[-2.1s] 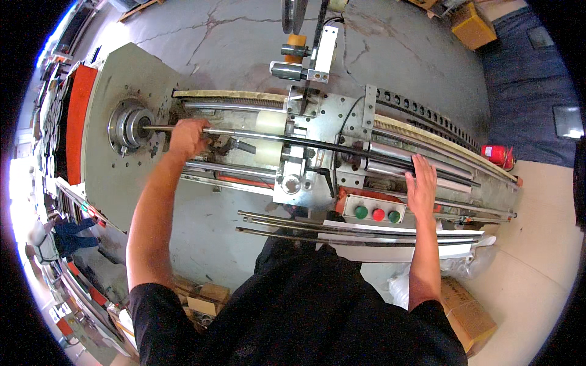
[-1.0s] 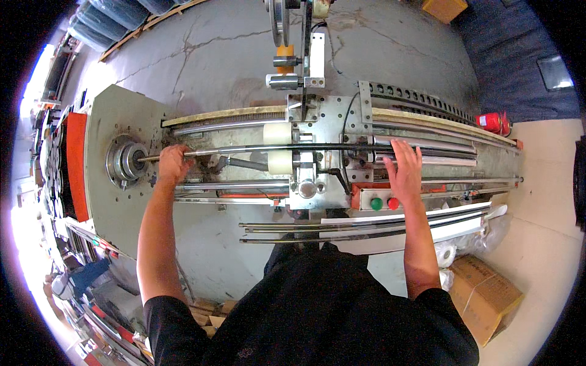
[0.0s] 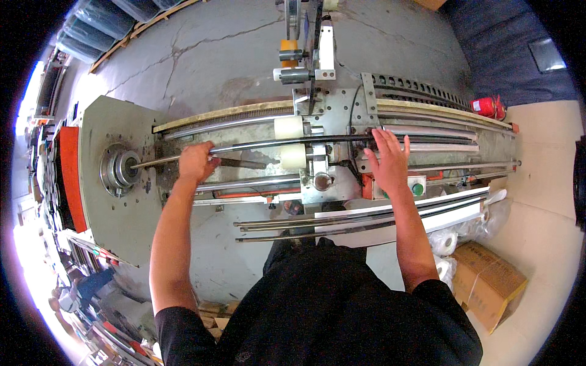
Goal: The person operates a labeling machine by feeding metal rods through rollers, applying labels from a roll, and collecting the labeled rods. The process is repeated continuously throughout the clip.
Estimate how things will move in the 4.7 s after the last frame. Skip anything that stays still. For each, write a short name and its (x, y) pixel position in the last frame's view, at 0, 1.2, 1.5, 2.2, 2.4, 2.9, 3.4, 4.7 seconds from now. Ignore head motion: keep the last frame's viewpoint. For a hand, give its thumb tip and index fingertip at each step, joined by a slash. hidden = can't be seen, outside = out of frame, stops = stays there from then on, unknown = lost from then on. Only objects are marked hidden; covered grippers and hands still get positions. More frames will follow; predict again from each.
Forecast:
long metal rod with black wrap: (293, 140) (276, 143) (271, 143) (251, 142) (251, 142) (252, 142) (261, 143) (259, 141)
left hand: (217, 162)/(212, 153) (227, 162)/(222, 150) (181, 165)/(176, 152) (270, 158)/(266, 139) (266, 157)/(263, 139) (178, 165)/(171, 153) (253, 158)/(246, 144) (258, 159)/(253, 138)
right hand: (368, 150)/(375, 130) (319, 157)/(333, 135) (319, 157)/(333, 135) (322, 153)/(333, 132) (324, 153)/(334, 133) (323, 152)/(335, 131) (311, 158)/(321, 133) (317, 156)/(328, 133)

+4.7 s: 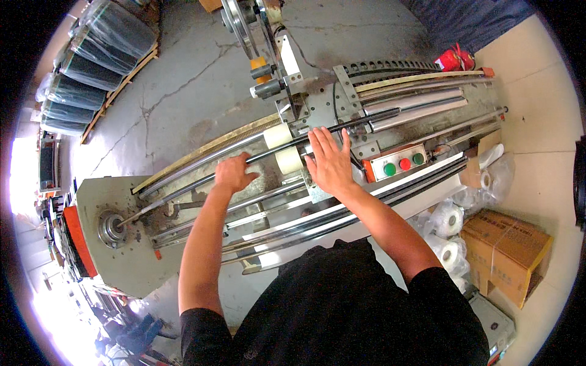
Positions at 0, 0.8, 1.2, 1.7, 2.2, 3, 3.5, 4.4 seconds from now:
long metal rod with black wrap: (252, 158) (247, 162) (239, 166) (225, 172) (218, 174) (204, 180) (213, 175) (207, 181)
left hand: (256, 176)/(247, 158) (190, 201)/(182, 191) (234, 185)/(223, 176) (264, 174)/(255, 153) (183, 202)/(175, 196) (253, 177)/(247, 156) (201, 193)/(191, 186) (201, 192)/(194, 184)
right hand: (309, 158)/(313, 133) (310, 158)/(315, 133) (311, 156)/(316, 132) (314, 155)/(319, 131) (316, 154)/(319, 131) (319, 152)/(320, 129) (313, 154)/(316, 130) (296, 121)/(304, 111)

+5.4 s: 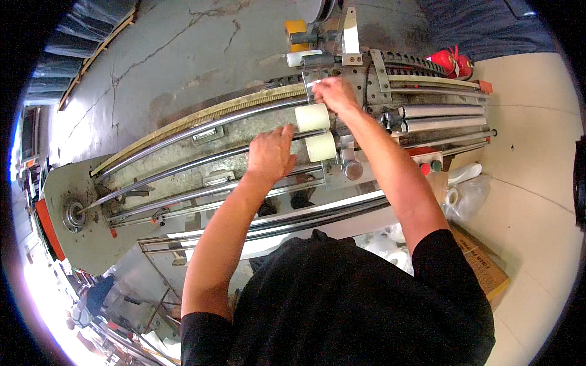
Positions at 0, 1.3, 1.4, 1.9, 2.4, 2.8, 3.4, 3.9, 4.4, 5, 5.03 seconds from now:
long metal rod with black wrap: (183, 167) (196, 160) (200, 158) (204, 159) (195, 161) (197, 165) (196, 170) (185, 173) (188, 172) (193, 172) (195, 171)
small piece of white tape: hidden hidden hidden hidden (362, 172) (344, 168) (316, 145) (319, 117) (323, 132) (315, 127) (316, 128)
left hand: (293, 158)/(287, 134) (295, 153)/(290, 126) (295, 152)/(290, 125) (300, 148)/(286, 105) (304, 128)/(285, 99) (306, 128)/(288, 106) (313, 133)/(307, 137) (305, 136)/(303, 141) (307, 135)/(297, 132) stops
right hand: (310, 85)/(315, 94) (361, 180)/(357, 165) (363, 173)/(355, 157) (357, 166)/(348, 154) (362, 176)/(364, 166) (341, 178)/(352, 169) (315, 152)/(325, 147) (328, 124)/(325, 122) (341, 128)/(329, 134) (333, 123)/(323, 111) (332, 124)/(322, 109)

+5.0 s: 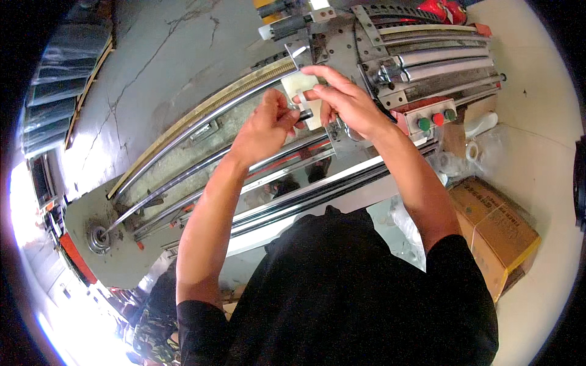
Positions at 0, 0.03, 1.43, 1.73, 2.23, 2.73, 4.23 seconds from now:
long metal rod with black wrap: (190, 171) (192, 170) (205, 156) (203, 160) (201, 169) (201, 166) (276, 210)
left hand: (297, 112)/(287, 108) (297, 112)/(288, 108) (292, 114)/(284, 108) (292, 117)/(285, 113) (288, 129)/(282, 118) (127, 197)/(131, 203) (269, 214)/(274, 217)
right hand: (319, 91)/(307, 81) (319, 92)/(307, 79) (358, 138)/(355, 123) (363, 148)/(362, 132) (237, 156)/(232, 149) (246, 136)/(251, 146) (419, 151)/(418, 158)

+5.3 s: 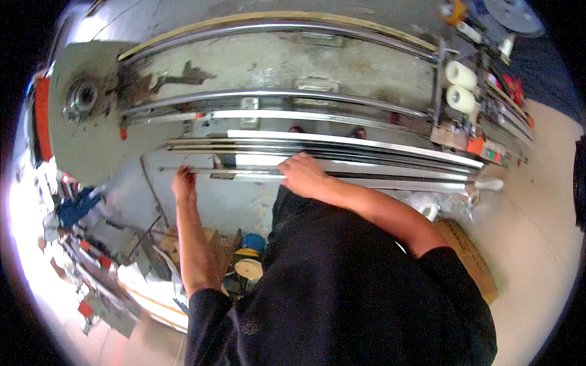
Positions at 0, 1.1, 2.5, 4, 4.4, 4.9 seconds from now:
long metal rod with black wrap: (307, 173) (440, 118) (433, 108) (426, 127) (431, 120) (431, 107)
left hand: (184, 162)/(188, 161) (342, 86)/(324, 93) (440, 57)/(425, 49) (455, 91)/(442, 78) (467, 109)/(456, 95) (462, 104)/(459, 93)
right hand: (286, 181)/(289, 171) (481, 133)/(481, 127) (474, 110)/(479, 101) (475, 127)/(481, 117) (477, 118)/(482, 109) (481, 111)/(485, 103)

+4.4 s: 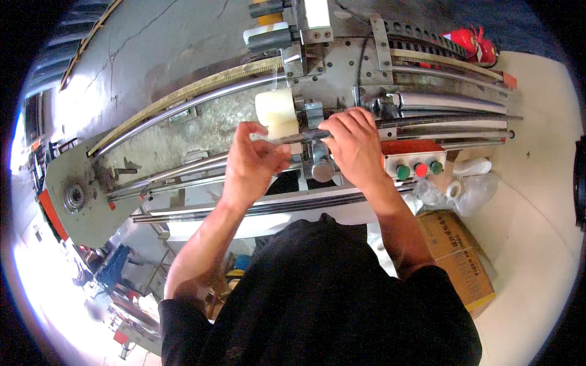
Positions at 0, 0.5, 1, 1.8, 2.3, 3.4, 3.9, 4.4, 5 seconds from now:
long metal rod with black wrap: (330, 133) (323, 122) (327, 122) (330, 126) (337, 117) (339, 106) (326, 113) (257, 126) (158, 154)
left hand: (284, 146)/(265, 136) (281, 140)/(275, 126) (278, 140)/(269, 96) (265, 138)/(250, 107) (243, 138)/(236, 131) (291, 145)/(283, 105) (288, 145)/(285, 108) (239, 157)/(226, 122) (160, 172)/(144, 152)
right hand: (328, 138)/(325, 126) (327, 128)/(326, 115) (329, 130)/(326, 118) (320, 136)/(322, 120) (333, 125)/(333, 109) (418, 172)/(428, 157) (327, 211)/(321, 204) (276, 221)/(269, 215) (170, 237)/(165, 231)

